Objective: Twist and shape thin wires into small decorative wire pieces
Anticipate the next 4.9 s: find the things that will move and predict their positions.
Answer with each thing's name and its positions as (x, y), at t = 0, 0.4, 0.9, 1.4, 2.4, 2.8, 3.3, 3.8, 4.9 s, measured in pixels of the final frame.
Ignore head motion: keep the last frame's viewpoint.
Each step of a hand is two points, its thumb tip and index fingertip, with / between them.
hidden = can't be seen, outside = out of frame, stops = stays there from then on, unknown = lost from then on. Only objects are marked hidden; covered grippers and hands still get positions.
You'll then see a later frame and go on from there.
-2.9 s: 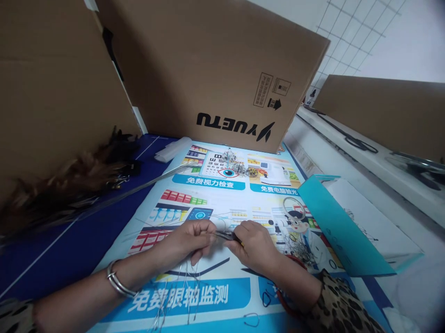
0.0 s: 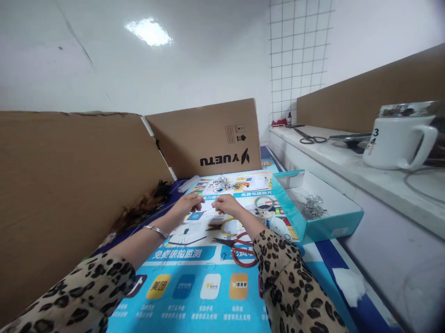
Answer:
thin silver wire: (208, 202) (211, 208) (201, 207) (204, 211) (204, 210) (194, 199) stops
left hand: (204, 197)/(205, 202) (206, 204)/(209, 207) (198, 205)/(199, 207) (202, 211)/(203, 215) (201, 209)/(203, 215) (190, 195)/(192, 198) (188, 197)/(193, 197) (189, 211)/(197, 203) (187, 210)/(196, 203)
right hand: (213, 205)/(215, 207) (215, 209)/(217, 213) (203, 223)/(212, 200) (200, 226)/(206, 206) (204, 222)/(207, 207) (206, 219)/(208, 208) (209, 216)/(208, 212) (195, 214)/(196, 205) (199, 210)/(201, 203)

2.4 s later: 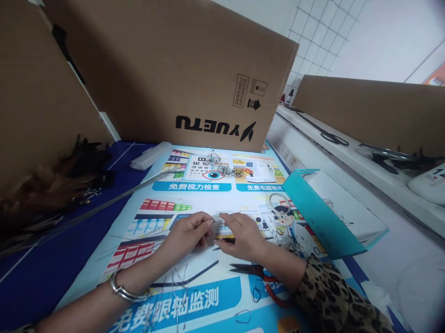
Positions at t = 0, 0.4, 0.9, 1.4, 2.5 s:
thin silver wire: (216, 220) (191, 198) (186, 192) (191, 203) (190, 198)
left hand: (214, 221)/(214, 227) (185, 192)/(184, 195) (176, 192)/(181, 188) (180, 218)/(193, 202) (177, 215)/(190, 202)
right hand: (219, 241)/(220, 216) (222, 235)/(220, 216) (226, 231)/(222, 222) (196, 225)/(193, 205) (201, 216)/(198, 201)

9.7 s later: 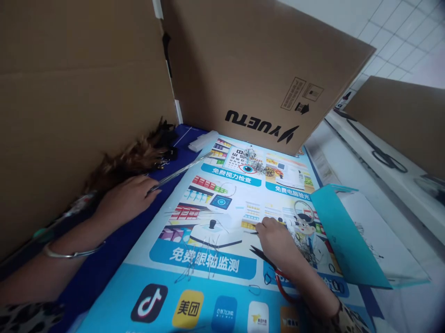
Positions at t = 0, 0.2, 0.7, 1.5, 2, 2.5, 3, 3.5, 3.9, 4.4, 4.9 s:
small bunch of short silver wires: hidden (176, 204) (205, 213) (210, 210) (214, 213) (201, 198) (197, 200) (208, 197) (231, 196) stops
right hand: (262, 232)/(258, 231) (259, 233)/(258, 230) (219, 220)/(219, 214) (232, 227)/(231, 226) (232, 225)/(230, 226) (229, 238)/(229, 240) (222, 223)/(216, 223) (228, 219)/(222, 218) (234, 210)/(229, 211) (235, 205)/(234, 211) (236, 204)/(232, 208)

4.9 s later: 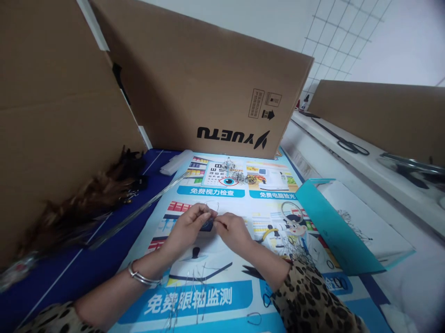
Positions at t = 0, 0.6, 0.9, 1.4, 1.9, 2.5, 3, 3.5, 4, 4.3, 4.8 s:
left hand: (210, 214)/(212, 215) (213, 222)/(213, 224) (215, 224)/(215, 227) (212, 219)/(218, 210) (214, 218)/(218, 216) (219, 223)/(219, 230) stops
right hand: (218, 223)/(215, 228) (222, 217)/(216, 216) (217, 221)/(215, 218) (220, 216)/(215, 217) (222, 214)/(222, 219) (220, 215)/(224, 220) (222, 214)/(224, 220) (222, 214)/(224, 217) stops

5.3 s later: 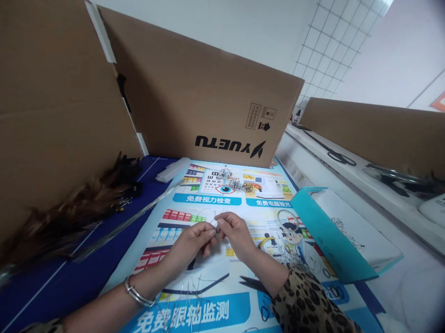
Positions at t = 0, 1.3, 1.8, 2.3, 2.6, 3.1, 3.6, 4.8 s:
small bunch of short silver wires: (217, 226) (218, 230) (218, 229) (217, 231) (214, 232) (228, 214) (226, 218) (191, 240)
thin silver wire piece: hidden hidden hidden hidden (182, 254) (185, 220) (168, 202) (178, 218)
right hand: (220, 220)/(218, 220) (215, 228)/(216, 233) (215, 227)/(216, 231) (214, 230)/(215, 235) (212, 231)/(212, 235) (235, 208)/(233, 212) (227, 217)/(225, 221) (196, 249)/(198, 251)

